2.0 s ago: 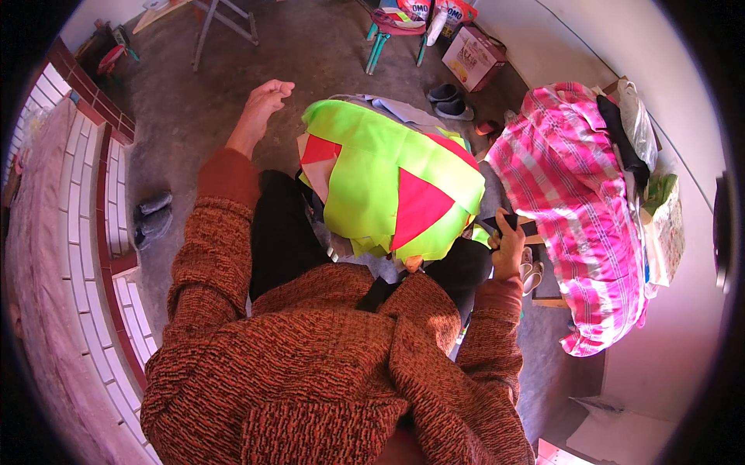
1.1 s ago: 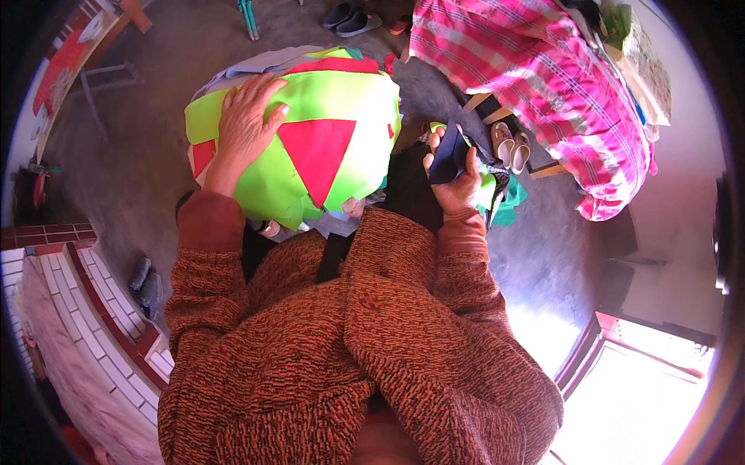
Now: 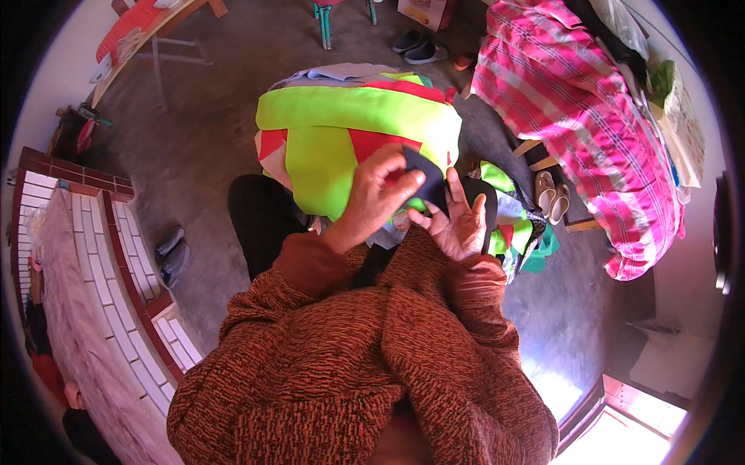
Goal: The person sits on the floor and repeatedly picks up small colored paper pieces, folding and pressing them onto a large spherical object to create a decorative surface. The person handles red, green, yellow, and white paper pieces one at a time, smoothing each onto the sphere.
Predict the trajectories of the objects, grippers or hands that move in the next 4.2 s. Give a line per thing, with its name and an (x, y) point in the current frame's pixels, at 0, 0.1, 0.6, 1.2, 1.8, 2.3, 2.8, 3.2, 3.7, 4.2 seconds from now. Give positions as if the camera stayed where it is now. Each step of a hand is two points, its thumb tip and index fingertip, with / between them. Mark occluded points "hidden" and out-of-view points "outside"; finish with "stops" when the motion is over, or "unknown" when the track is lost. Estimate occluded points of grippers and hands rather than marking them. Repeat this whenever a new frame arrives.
navy triangular fabric piece: (425, 179) (394, 150) (316, 134) stops
bunch of neon green and white fabric scraps: (513, 237) (513, 237) (513, 237) (513, 237) (513, 237) (513, 237) (510, 198) (542, 205) (515, 197) (493, 196)
left hand: (418, 175)/(412, 171) (385, 145)/(382, 150) (288, 121)/(283, 119) (359, 132)/(345, 103) (353, 131)/(348, 104) (349, 134)/(327, 106) (352, 137)/(334, 106) (352, 134)/(337, 105) (349, 134)/(338, 106) (374, 138)/(368, 106)
right hand: (486, 194)/(449, 168) (487, 194)/(452, 168) (533, 206)/(509, 180) (523, 272)/(519, 267) (478, 271)/(478, 272) (471, 265)/(480, 276) (469, 253)/(473, 255) (518, 269)/(524, 261) (453, 264)/(459, 255) (444, 262)/(453, 240)

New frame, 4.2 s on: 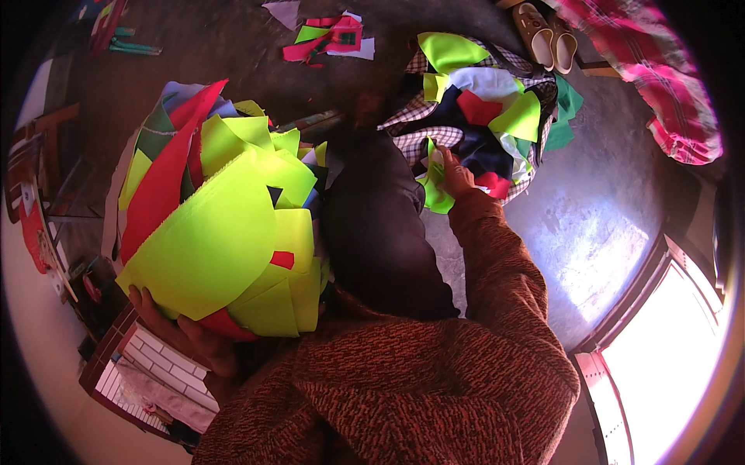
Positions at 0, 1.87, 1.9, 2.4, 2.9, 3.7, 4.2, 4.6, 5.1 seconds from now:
bunch of neon green and white fabric scraps: (436, 181) (340, 451) (340, 450) (340, 435) (349, 415) (322, 438) (316, 426) (321, 427) (321, 433)
neon green fabric strip: hidden hidden hidden hidden (348, 282) (244, 339) (118, 326) (195, 308) (197, 308)
left hand: (192, 319)/(151, 289) (202, 312)/(160, 314) (213, 323)/(171, 327) (378, 319)/(378, 324) (378, 311)/(383, 310) (195, 350)/(197, 325) (133, 386)/(120, 357) (219, 327)/(216, 306) (271, 304)/(227, 293)
right hand: (438, 185)/(437, 152) (404, 296)/(390, 233) (403, 296)/(389, 233) (393, 278)/(369, 228) (410, 252)/(371, 220) (378, 298)/(365, 240) (372, 295)/(361, 227) (377, 291)/(367, 228) (374, 292)/(366, 234)

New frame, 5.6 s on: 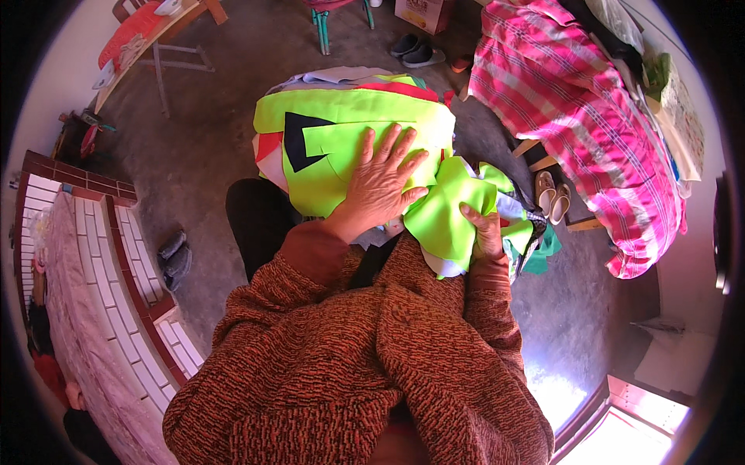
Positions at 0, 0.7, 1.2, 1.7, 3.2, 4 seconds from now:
neon green fabric piece: hidden (445, 229) (447, 229) (446, 239) (300, 140) (310, 135)
left hand: (423, 188)/(425, 152) (455, 198)/(464, 172) (455, 200)/(463, 193) (450, 224)/(458, 219) (292, 161)/(266, 141) (355, 182)/(349, 163)
right hand: (463, 207)/(467, 185) (453, 211)/(464, 183) (492, 205)/(471, 183) (475, 201)/(466, 191) (464, 205)/(466, 188) (475, 196)/(465, 188)

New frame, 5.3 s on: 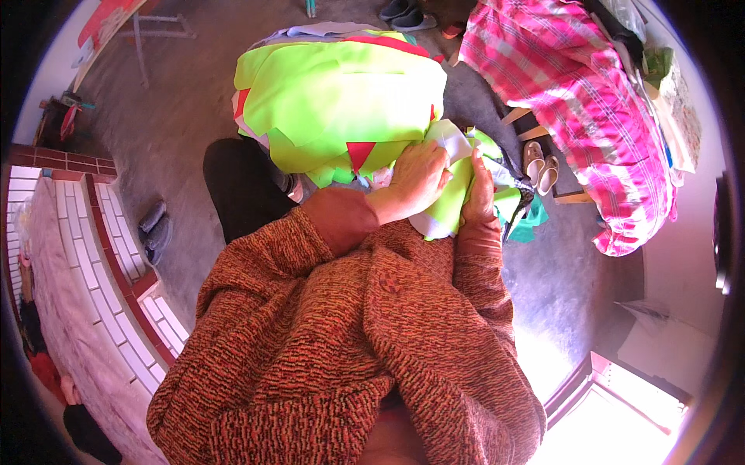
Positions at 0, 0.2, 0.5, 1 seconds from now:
left hand: (447, 175)/(443, 167) (448, 178)/(442, 171) (445, 195)/(441, 190) (435, 213)/(434, 205)
right hand: (476, 151)/(458, 148) (470, 153)/(459, 146) (468, 157)/(458, 143) (460, 162)/(456, 144)

